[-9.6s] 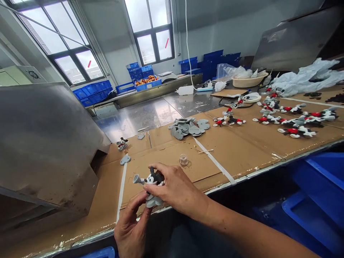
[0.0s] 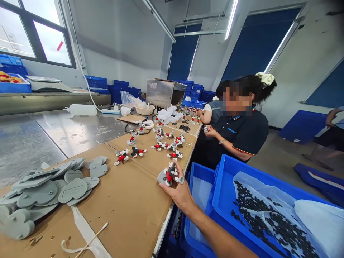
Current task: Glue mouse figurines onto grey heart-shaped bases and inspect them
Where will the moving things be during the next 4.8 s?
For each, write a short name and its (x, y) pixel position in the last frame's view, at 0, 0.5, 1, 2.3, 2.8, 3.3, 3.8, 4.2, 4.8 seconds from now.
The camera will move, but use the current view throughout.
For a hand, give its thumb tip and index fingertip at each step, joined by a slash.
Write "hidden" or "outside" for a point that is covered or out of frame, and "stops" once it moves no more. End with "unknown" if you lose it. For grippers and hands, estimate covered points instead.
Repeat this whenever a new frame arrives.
mouse figurine with megaphone on grey heart-shaped base: (170, 176) (171, 224) (161, 236) (163, 246) (161, 247) (161, 247) (160, 246) outside outside
right hand: (161, 183)/(171, 161) (174, 245)/(163, 194) outside/(160, 223) outside/(178, 231) outside/(179, 238) outside/(177, 229) outside/(176, 235) outside/(180, 252) outside

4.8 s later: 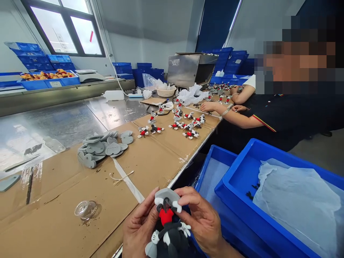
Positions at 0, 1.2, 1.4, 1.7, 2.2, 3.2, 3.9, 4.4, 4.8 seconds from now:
mouse figurine with megaphone on grey heart-shaped base: (167, 221) (172, 225) (174, 227) (173, 227) (176, 201) (175, 195) (178, 208) (180, 214) (179, 209)
right hand: (177, 209)/(178, 205) (179, 213)/(181, 204) (179, 211)/(181, 199) (180, 210)/(179, 199) (179, 203)/(174, 200) (180, 198)/(179, 205) (184, 211)/(181, 199) (183, 220)/(179, 205) (186, 212)/(181, 205)

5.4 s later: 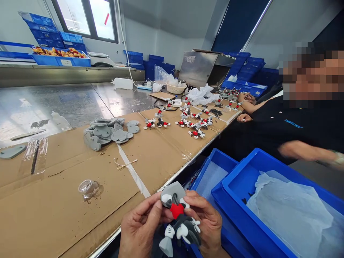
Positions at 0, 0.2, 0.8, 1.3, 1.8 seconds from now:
mouse figurine with megaphone on grey heart-shaped base: (177, 214) (178, 213) (179, 185) (174, 191) (176, 188)
right hand: (186, 209)/(187, 203) (186, 207)/(187, 201) (186, 191)/(183, 195) (182, 195)/(182, 197) (186, 190)/(184, 197)

